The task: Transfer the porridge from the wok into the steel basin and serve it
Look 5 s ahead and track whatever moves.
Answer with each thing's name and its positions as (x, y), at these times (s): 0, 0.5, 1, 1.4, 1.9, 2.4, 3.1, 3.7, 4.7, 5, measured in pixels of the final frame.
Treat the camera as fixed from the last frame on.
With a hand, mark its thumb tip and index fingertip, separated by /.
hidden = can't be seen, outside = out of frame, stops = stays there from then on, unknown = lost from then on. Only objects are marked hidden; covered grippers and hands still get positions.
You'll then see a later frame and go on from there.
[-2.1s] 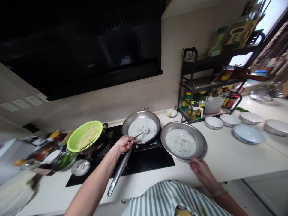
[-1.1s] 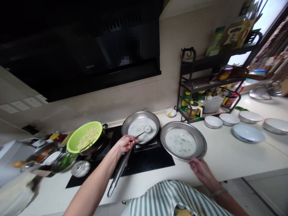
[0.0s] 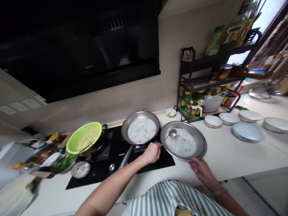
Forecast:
small steel ladle: (169, 136) (141, 128) (141, 132) (142, 131) (143, 132) (151, 129) (167, 136) (137, 127) (139, 129) (141, 130)
left hand: (160, 150)/(162, 152) (139, 137)/(139, 137) (138, 138)/(138, 139) (136, 138)/(137, 138) (135, 140)/(137, 139) (142, 138)/(144, 137) (157, 150)/(159, 151) (135, 134)/(135, 135) (133, 137)/(134, 136) (135, 137)/(135, 137)

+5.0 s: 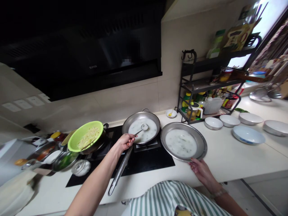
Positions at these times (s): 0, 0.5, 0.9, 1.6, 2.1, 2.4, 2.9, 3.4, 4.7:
small steel ladle: (142, 130) (157, 131) (167, 139) (148, 125) (136, 130) (137, 130) (140, 129) (144, 131) (159, 128)
left hand: (136, 137)/(136, 136) (148, 140)/(150, 140) (159, 148)/(160, 151) (143, 134)/(143, 135) (133, 137)/(133, 139) (133, 136)/(132, 136) (134, 137)/(135, 136) (136, 138)/(138, 137) (153, 138)/(153, 139)

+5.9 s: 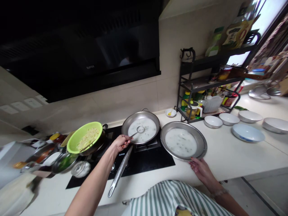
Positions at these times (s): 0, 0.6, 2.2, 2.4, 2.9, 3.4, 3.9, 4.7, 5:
small steel ladle: (138, 132) (143, 131) (138, 128) (135, 131) (139, 131) (144, 130) (164, 137) (157, 127) (138, 127)
left hand: (132, 138)/(132, 139) (135, 140)/(137, 139) (137, 136)/(135, 137) (134, 139)/(132, 140) (132, 138)/(134, 137) (136, 139)/(138, 138) (155, 145)/(157, 145) (151, 138)/(152, 139) (136, 135)/(137, 136)

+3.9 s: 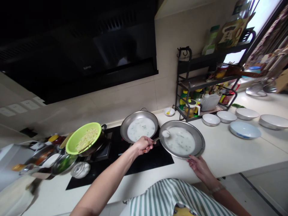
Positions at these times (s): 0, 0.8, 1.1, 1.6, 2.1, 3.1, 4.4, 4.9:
small steel ladle: (162, 136) (156, 126) (137, 126) (139, 128) (140, 129) (165, 139) (138, 132) (139, 132)
left hand: (154, 143)/(156, 144) (150, 137)/(150, 138) (134, 135)/(136, 135) (137, 133)/(136, 134) (133, 137)/(135, 135) (157, 148)/(159, 151) (134, 138)/(133, 139) (133, 139)/(134, 139)

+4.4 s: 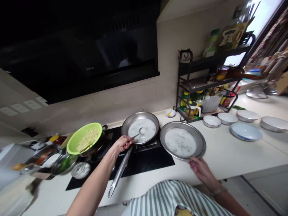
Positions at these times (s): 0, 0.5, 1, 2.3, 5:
small steel ladle: (139, 133) (140, 133) (152, 131) (167, 129) (180, 132)
left hand: (135, 139)/(134, 140) (134, 140)/(135, 140) (144, 141)/(145, 141) (171, 149)/(173, 148) (130, 157)/(132, 157)
right hand: (189, 157)/(195, 156) (189, 157)/(195, 156) (189, 157)/(195, 156) (169, 147)/(170, 145) (202, 147)/(193, 141)

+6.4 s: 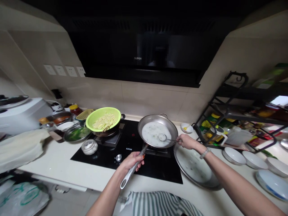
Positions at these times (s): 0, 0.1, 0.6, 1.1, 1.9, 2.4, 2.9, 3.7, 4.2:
small steel ladle: (166, 139) (167, 138) (169, 138) (170, 140) (199, 155) (215, 148) (176, 137) (169, 140) (171, 141)
left hand: (146, 157)/(144, 156) (146, 157)/(144, 157) (146, 157)/(144, 152) (146, 157)/(144, 154) (144, 158)/(143, 149) stops
right hand: (179, 143)/(178, 144) (181, 142)/(179, 144) (184, 142)/(181, 144) (185, 144)/(182, 146) (221, 168)/(215, 166) (240, 181)/(232, 169) (193, 149)/(188, 145) (183, 146)/(180, 147) (187, 146)/(183, 147)

